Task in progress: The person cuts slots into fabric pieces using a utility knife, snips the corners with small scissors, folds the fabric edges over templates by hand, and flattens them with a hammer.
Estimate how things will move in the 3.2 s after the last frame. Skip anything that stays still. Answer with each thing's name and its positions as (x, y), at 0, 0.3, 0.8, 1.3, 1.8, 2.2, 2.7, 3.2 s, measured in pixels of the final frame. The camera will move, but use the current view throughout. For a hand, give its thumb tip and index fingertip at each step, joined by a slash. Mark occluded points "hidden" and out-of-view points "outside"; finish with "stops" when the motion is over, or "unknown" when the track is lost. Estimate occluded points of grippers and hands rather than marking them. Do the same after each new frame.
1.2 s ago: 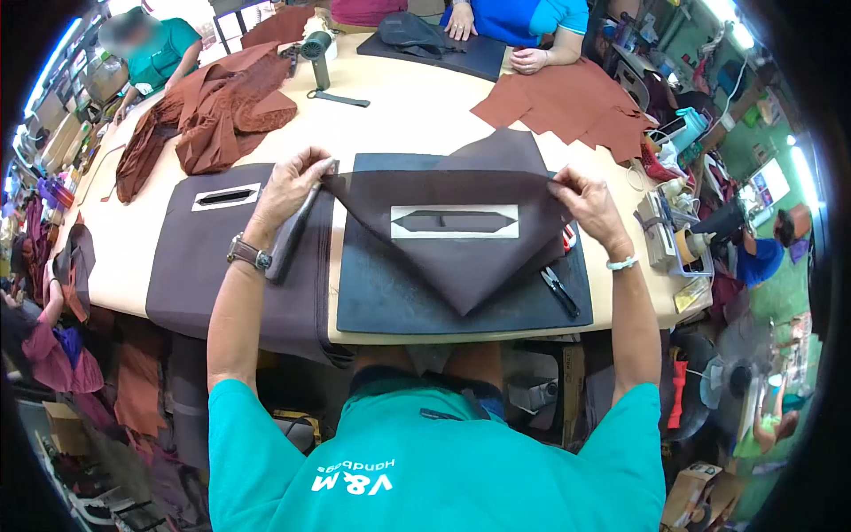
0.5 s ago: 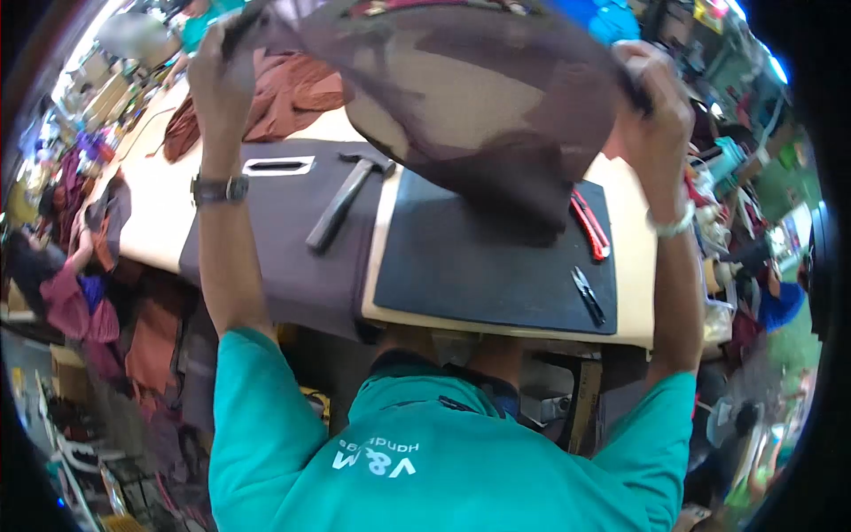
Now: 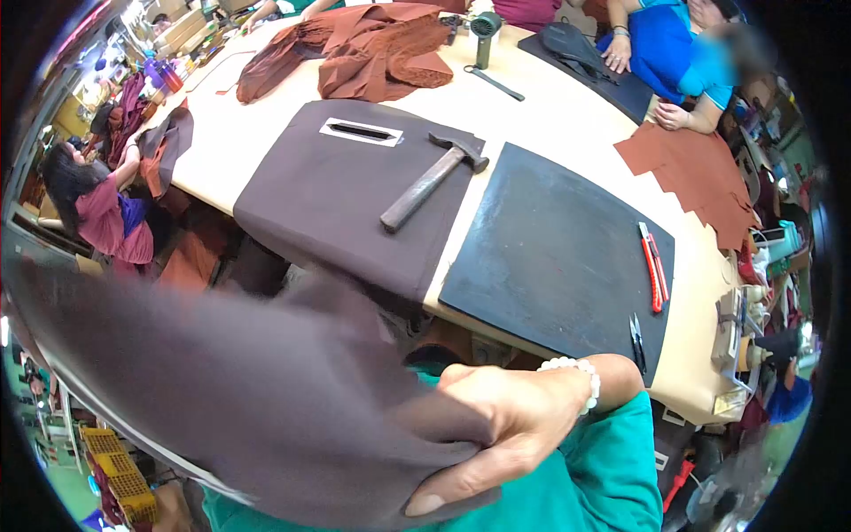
dark brown fabric piece with slot: (239, 399) (314, 253) (347, 202) (362, 198) (363, 192) (353, 193) stops
claw hammer: (429, 181) hidden hidden hidden hidden hidden (460, 159) (398, 173)
left hand: (29, 234)/(26, 222) (168, 111)/(164, 109) (281, 102)/(286, 84) (301, 114)/(303, 108) (300, 117)/(304, 105) (389, 139)/(375, 117) (396, 144)/(384, 121) (399, 152)/(386, 125)
right hand: (422, 505)/(391, 471) (407, 240)/(401, 211) (437, 159)/(455, 130) (437, 153)/(460, 129) (440, 153)/(466, 125) (442, 146)/(467, 121) (484, 158)/(480, 127) (435, 128)/(425, 120)

